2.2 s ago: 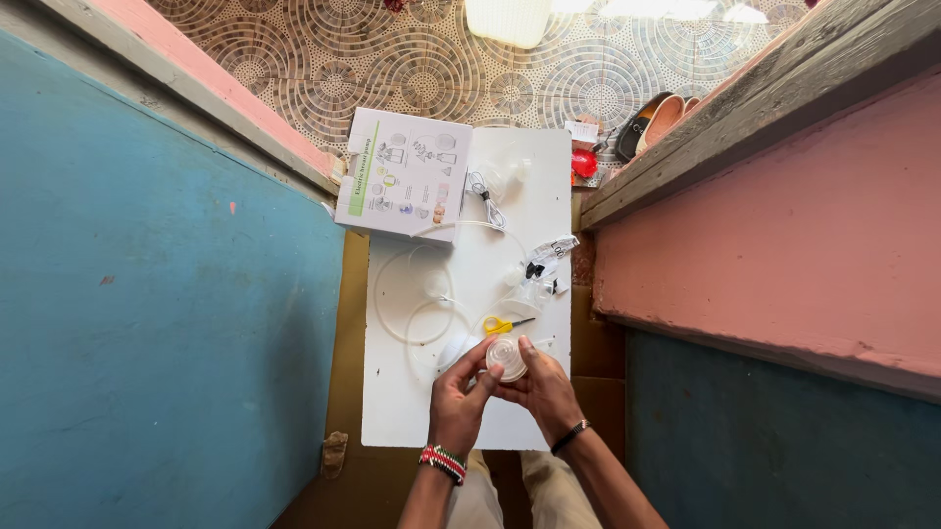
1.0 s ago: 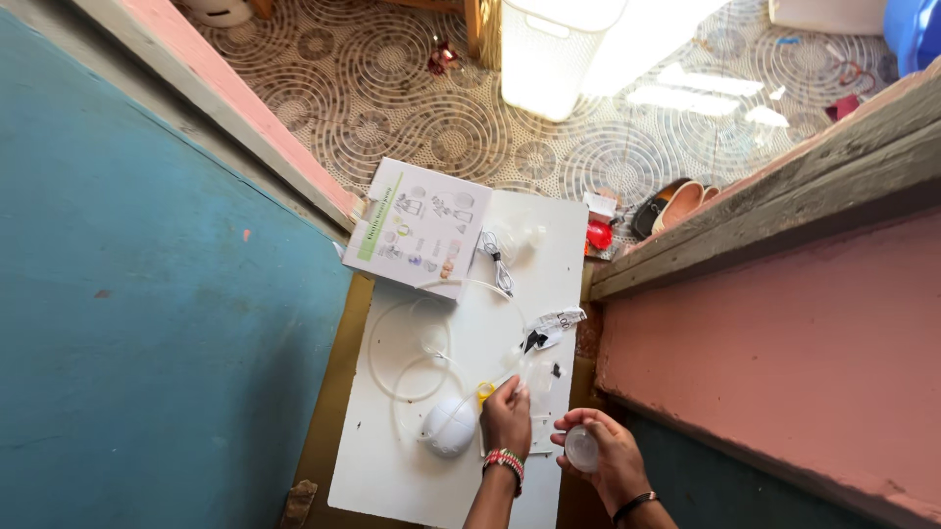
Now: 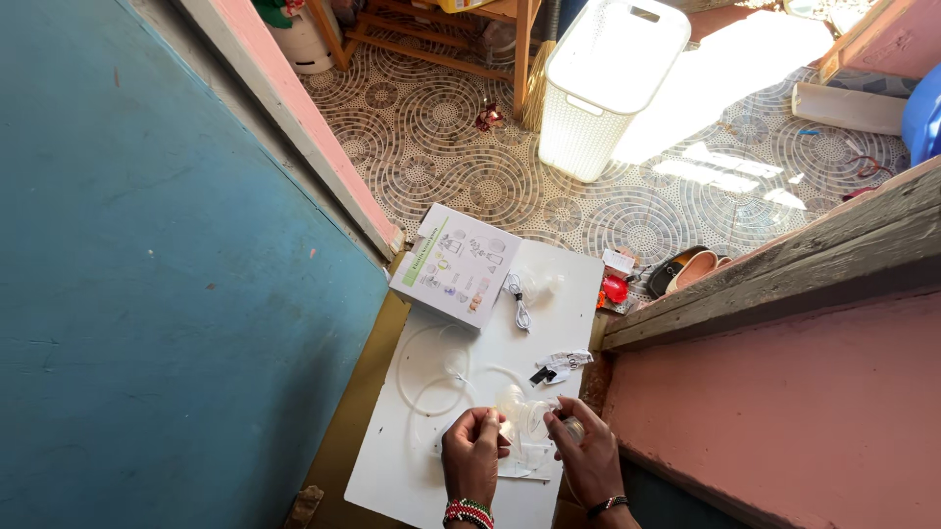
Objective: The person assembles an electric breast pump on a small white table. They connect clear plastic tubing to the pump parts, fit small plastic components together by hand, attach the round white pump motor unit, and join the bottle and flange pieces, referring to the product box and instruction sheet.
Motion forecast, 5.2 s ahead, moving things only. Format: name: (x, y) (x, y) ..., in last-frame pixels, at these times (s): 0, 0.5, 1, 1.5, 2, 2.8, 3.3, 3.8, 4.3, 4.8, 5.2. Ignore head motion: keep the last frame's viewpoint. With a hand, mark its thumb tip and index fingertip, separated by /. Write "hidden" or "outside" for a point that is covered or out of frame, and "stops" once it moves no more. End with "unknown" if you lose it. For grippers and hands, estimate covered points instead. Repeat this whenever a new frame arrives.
round translucent diaphragm cap: (570, 432) (548, 427) (530, 410) (531, 415) (534, 411) (550, 386) (545, 364) (537, 353) (531, 353) (526, 345) (532, 356)
clear plastic pump flange: (525, 414) (510, 386) (472, 363) (459, 342) (474, 344) (486, 341) (492, 335) (501, 335) (502, 335) (496, 330) (499, 339)
left hand: (491, 413)/(503, 422) (501, 405)/(469, 378) (482, 367)/(440, 344) (474, 357)/(434, 335) (481, 355)/(453, 344) (509, 364)/(460, 339) (517, 364)/(465, 330) (536, 367)/(476, 335) (533, 372)/(486, 334) (527, 370)/(475, 327) (508, 346)/(465, 307)
right hand: (546, 412)/(551, 402) (541, 387)/(540, 393) (521, 379)/(519, 374) (531, 389)/(531, 365) (533, 384)/(537, 356) (550, 372)/(558, 367) (535, 364)/(559, 351) (535, 355)/(551, 337) (544, 368)/(546, 342) (543, 358)/(544, 332) (524, 368)/(534, 341)

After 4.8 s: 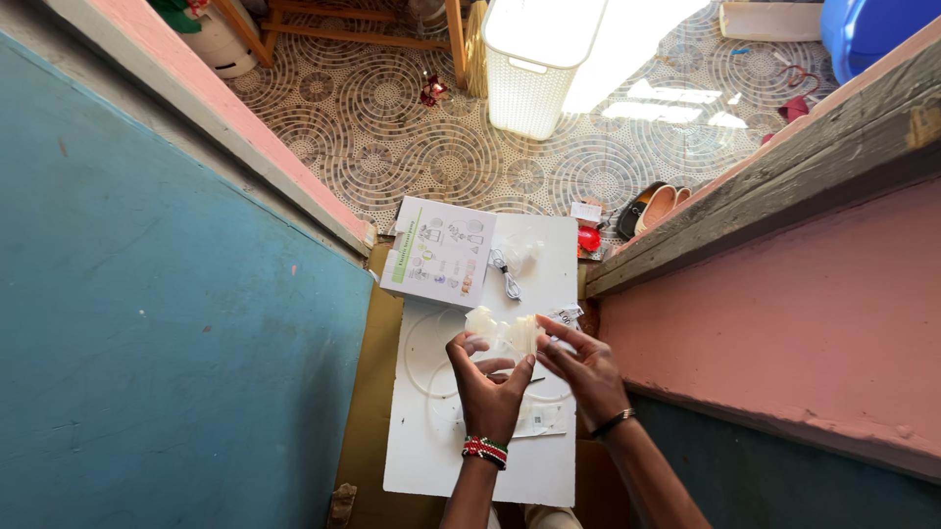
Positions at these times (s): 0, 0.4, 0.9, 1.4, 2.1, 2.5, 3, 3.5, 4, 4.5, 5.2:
round translucent diaphragm cap: (526, 336) (534, 345) (509, 355) (506, 362) (512, 350) (525, 358) (511, 339) (512, 339) (504, 345) (514, 349) (519, 345)
clear plastic pump flange: (498, 336) (503, 343) (506, 361) (506, 368) (507, 362) (518, 374) (508, 373) (513, 372) (513, 374) (522, 383) (521, 375)
left hand: (532, 360)/(477, 331) (511, 342)/(463, 311) (503, 339)/(510, 327) (498, 342)/(500, 337) (491, 339)/(505, 326) (530, 373)/(522, 336) (512, 349)/(505, 339) (515, 354)/(507, 336) (518, 356)/(495, 333) (525, 360)/(514, 333) (516, 355)/(515, 336)
right hand: (544, 345)/(540, 319) (529, 359)/(532, 329) (526, 337)/(514, 362) (519, 351)/(508, 376) (537, 340)/(521, 378) (547, 339)/(542, 385) (526, 357)/(528, 327) (527, 357)/(528, 327) (513, 354)/(517, 327) (541, 338)/(524, 338) (521, 356)/(524, 334)

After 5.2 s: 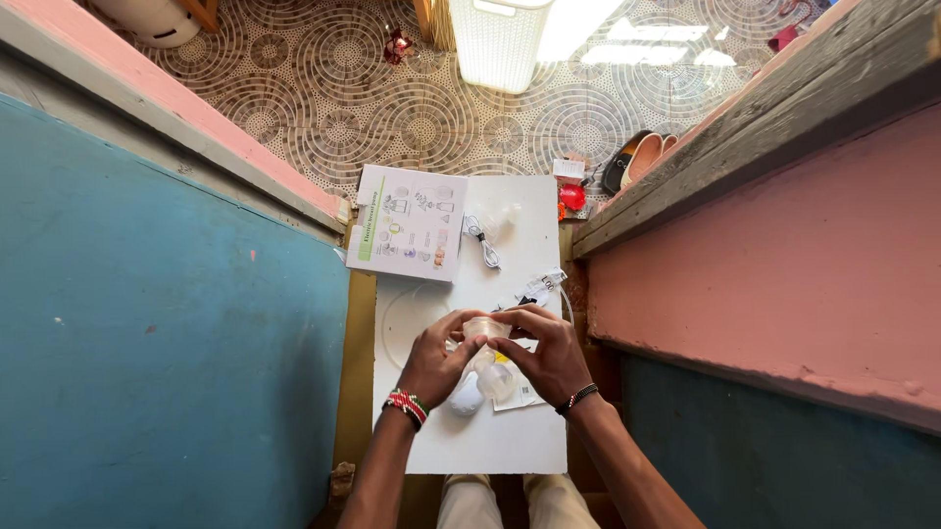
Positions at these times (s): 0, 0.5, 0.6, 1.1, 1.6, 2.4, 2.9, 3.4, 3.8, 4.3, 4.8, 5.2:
round translucent diaphragm cap: (487, 328) (453, 315) (447, 320) (444, 333) (413, 339) (452, 345) (470, 347) (433, 334) (445, 342) (445, 341) (448, 343) (450, 353)
clear plastic pump flange: (491, 361) (455, 339) (452, 343) (454, 354) (420, 360) (444, 373) (459, 373) (422, 364) (443, 374) (447, 369) stops
clear plastic tubing: (404, 331) (404, 331) (404, 331) (541, 367) (474, 372) (401, 346) (406, 347) (391, 330) (391, 340) stops
left hand: (484, 339)/(484, 317) (457, 323)/(451, 303) (452, 327)/(445, 309) (447, 339)/(441, 327) (403, 348)/(401, 332) (425, 349)/(450, 336) (444, 350)/(468, 343) (394, 352)/(437, 330) (430, 351)/(437, 334) (454, 354)/(438, 333) (458, 360)/(441, 333) (453, 372)/(444, 348)
right hand: (489, 341)/(491, 316) (566, 358)/(564, 327) (573, 359)/(573, 331) (570, 344)/(580, 325) (549, 351)/(538, 348) (476, 372)/(469, 369) (472, 315)/(455, 309) (463, 319)/(456, 310) (472, 326)/(465, 319) (479, 332)/(472, 326) (477, 332)/(462, 328) (480, 343)/(472, 333)

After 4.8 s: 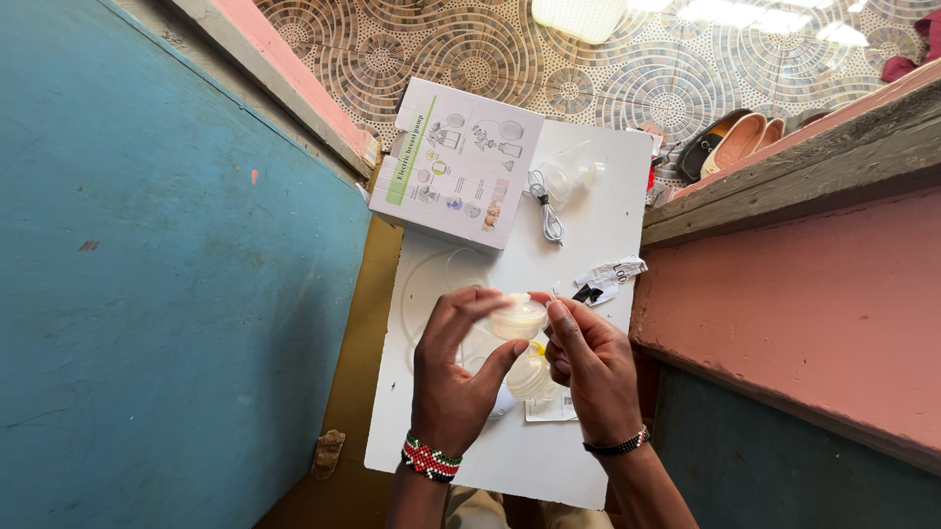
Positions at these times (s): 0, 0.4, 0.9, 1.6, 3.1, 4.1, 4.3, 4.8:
round translucent diaphragm cap: (516, 316) (518, 332) (531, 336) (550, 326) (582, 318) (582, 322) (572, 317) (563, 311)
clear plastic pump flange: (513, 353) (518, 363) (525, 364) (542, 355) (581, 343) (563, 342) (550, 332) (540, 317)
clear plastic tubing: (428, 298) (437, 298) (439, 295) (443, 295) (463, 283) (457, 296) stops
left hand: (528, 345)/(508, 298) (519, 361)/(511, 322) (527, 368)/(526, 332) (546, 356)/(550, 319) (574, 343)/(591, 306) (571, 355)/(564, 291) (557, 311)/(530, 281) (552, 303)/(528, 276)
right hand: (557, 306)/(529, 297) (563, 323)/(548, 308) (561, 323)/(553, 317) (576, 313)/(568, 311) (608, 304)/(600, 305) (603, 323)/(596, 325) (592, 318)/(588, 319) (588, 324)/(586, 319)

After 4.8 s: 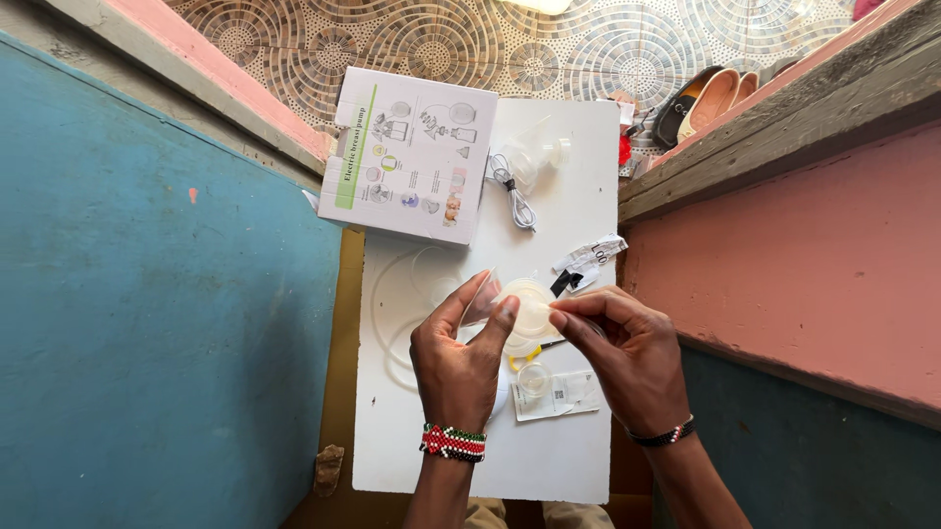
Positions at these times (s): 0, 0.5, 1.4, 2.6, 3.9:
round translucent diaphragm cap: (528, 309) (524, 308) (543, 291) hidden (506, 285)
clear plastic pump flange: (504, 317) (500, 309) (520, 311) (522, 290) (536, 279)
left hand: (514, 302)/(487, 274) (514, 299)/(489, 265) (500, 301)/(500, 285) (537, 305)/(512, 257) (524, 291)/(490, 278)
right hand: (556, 320)/(555, 313) (552, 316)/(555, 319) (522, 312)/(542, 263) (548, 280)/(545, 266) (544, 302)/(585, 242)

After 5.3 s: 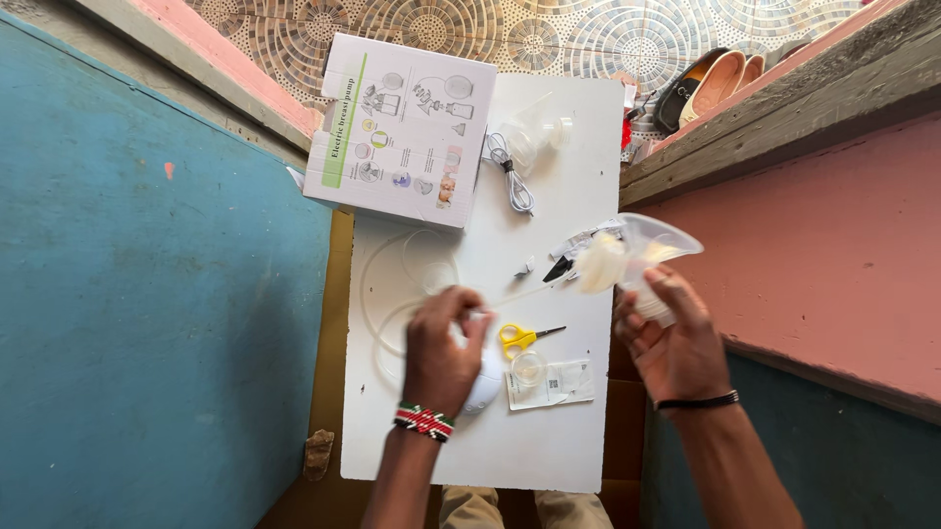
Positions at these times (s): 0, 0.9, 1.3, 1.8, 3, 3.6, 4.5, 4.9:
round translucent diaphragm cap: (598, 262) (571, 220) (569, 215) (565, 219) (560, 213) stops
clear plastic pump flange: (635, 262) (595, 224) (592, 221) (586, 218) stops
clear plastic tubing: (415, 301) (433, 300) (438, 298) (442, 297) (405, 290) stops
clear plastic pump flange: (535, 135) (535, 135) (535, 135) (535, 135) (518, 113) (584, 124) (557, 269) (547, 274)
round translucent diaphragm cap: (438, 276) (438, 276) (438, 276) (438, 276) hidden (458, 259) (459, 283) (448, 296)
left hand: (488, 313)/(480, 310) (503, 361)/(493, 367) (491, 339)/(483, 344) (495, 353)/(488, 344) (438, 290)/(435, 255) (456, 270)/(449, 259) (456, 279)/(454, 274) (433, 288)/(465, 293)
right hand: (656, 275)/(644, 273) (599, 211)/(608, 209) (590, 215)/(609, 206) (592, 231)/(609, 210) (539, 125)/(528, 116) (593, 149)/(606, 148) (574, 263)/(564, 272) (581, 271)/(557, 279)

